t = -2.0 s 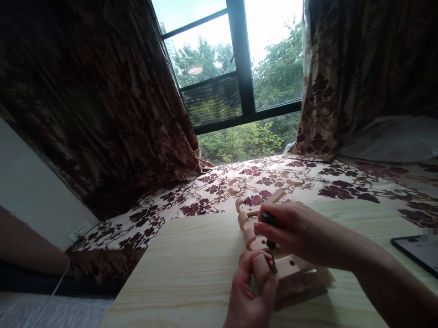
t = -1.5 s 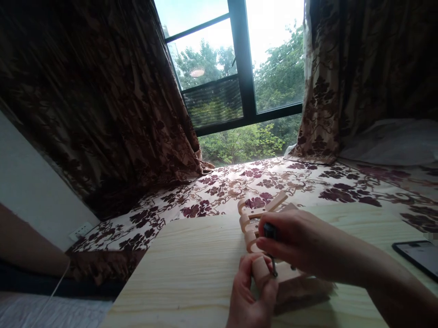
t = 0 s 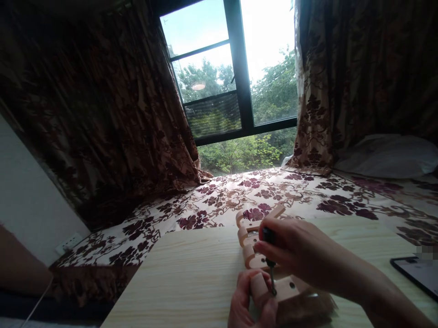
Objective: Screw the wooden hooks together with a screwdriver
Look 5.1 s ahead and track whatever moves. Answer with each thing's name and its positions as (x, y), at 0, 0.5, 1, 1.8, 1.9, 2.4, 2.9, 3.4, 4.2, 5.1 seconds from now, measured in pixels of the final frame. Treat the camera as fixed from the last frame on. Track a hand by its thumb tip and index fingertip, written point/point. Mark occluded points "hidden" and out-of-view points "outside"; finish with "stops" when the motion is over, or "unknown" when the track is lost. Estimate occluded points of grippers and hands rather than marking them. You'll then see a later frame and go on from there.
right hand: (260, 243)/(268, 249) (260, 245)/(270, 252) (260, 247)/(266, 254) (254, 245)/(268, 254) (255, 242)/(271, 253) (257, 238)/(274, 250) (258, 240)/(272, 247) (261, 244)/(272, 249) (260, 245)/(271, 247) (263, 243)/(279, 250)

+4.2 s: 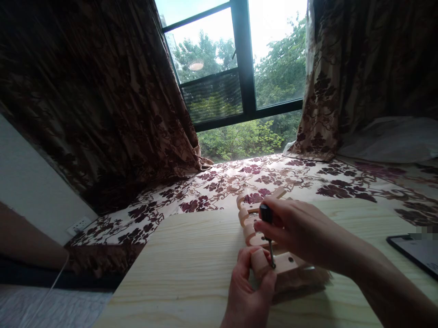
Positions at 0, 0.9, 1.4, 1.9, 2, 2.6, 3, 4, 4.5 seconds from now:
right hand: (260, 224)/(270, 225) (263, 222)/(278, 228) (262, 229)/(276, 233) (260, 223)/(278, 229) (261, 223)/(277, 227) (261, 228)/(267, 236) (259, 229)/(272, 237) (263, 224)/(275, 232) (259, 233)/(268, 238)

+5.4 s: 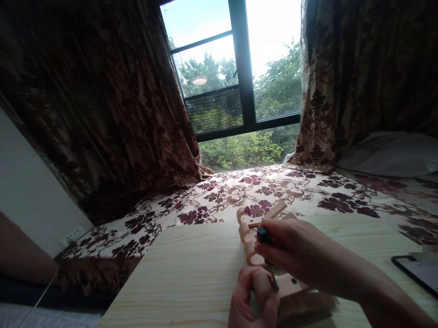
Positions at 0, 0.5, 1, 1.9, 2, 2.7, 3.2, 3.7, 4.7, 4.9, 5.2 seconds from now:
left hand: (278, 295)/(271, 286) (278, 294)/(271, 284) (279, 293)/(273, 283) (271, 289)/(266, 273) (272, 289)/(266, 272) (274, 289)/(263, 267) unknown
right hand: (260, 246)/(272, 254) (263, 239)/(274, 244) (264, 239)/(273, 242) (262, 241)/(271, 247) (262, 238)/(269, 244) (264, 244)/(272, 252) (263, 249)/(268, 254) (267, 248)/(272, 254) (258, 242)/(252, 238) (259, 247)/(250, 241) (258, 254)/(258, 256)

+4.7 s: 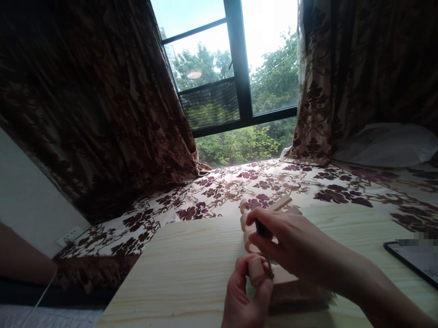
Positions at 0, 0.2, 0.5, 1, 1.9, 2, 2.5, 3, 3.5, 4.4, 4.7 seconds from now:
right hand: (255, 234)/(249, 230) (256, 239)/(247, 233) (256, 246)/(256, 248) (257, 235)/(259, 241) (252, 237)/(266, 242) (251, 238)/(260, 242) (256, 244)/(260, 249) (256, 249)/(259, 253) (255, 242)/(263, 248) (257, 239)/(263, 243) (255, 245)/(258, 250)

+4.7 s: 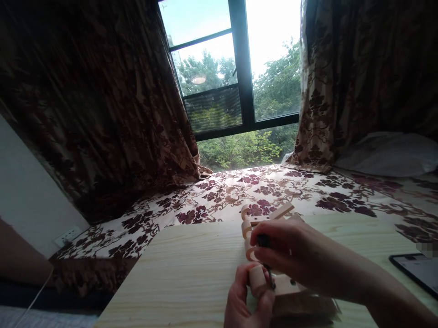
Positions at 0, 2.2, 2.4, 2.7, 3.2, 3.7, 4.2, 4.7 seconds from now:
black and green screwdriver: (266, 258) (266, 256) (271, 254) (267, 256) (272, 254) (271, 254) (265, 256) (257, 245)
wooden hook rack: (277, 261) hidden (278, 263) (277, 263) (278, 263) (277, 264) (280, 265) (283, 254)
right hand: (258, 253)/(261, 259) (255, 248)/(266, 253) (259, 236)/(272, 244) (256, 248)/(268, 254) (261, 236)/(269, 243) (259, 236)/(269, 245) (251, 243)/(263, 253) (364, 272)/(339, 245)

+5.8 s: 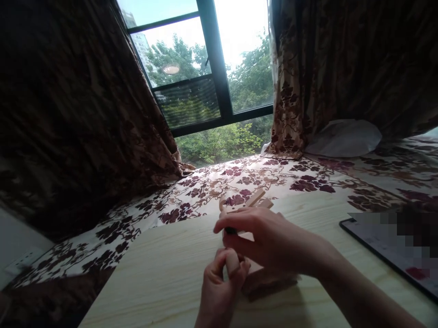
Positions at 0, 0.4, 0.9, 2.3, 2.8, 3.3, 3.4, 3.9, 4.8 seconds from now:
black and green screwdriver: (231, 237) (238, 241) (249, 248) (244, 242) (246, 242) (248, 242) (249, 242) (247, 244) (245, 244)
left hand: (246, 260)/(241, 273) (247, 271)/(245, 263) (252, 272)/(252, 265) unknown
right hand: (226, 240)/(215, 237) (228, 231)/(221, 227) (245, 243)/(243, 249) (235, 241)/(233, 240) (237, 238)/(232, 239) (238, 233)/(231, 233) (239, 231)/(235, 231) (236, 235)/(232, 236) (234, 241)/(246, 243)

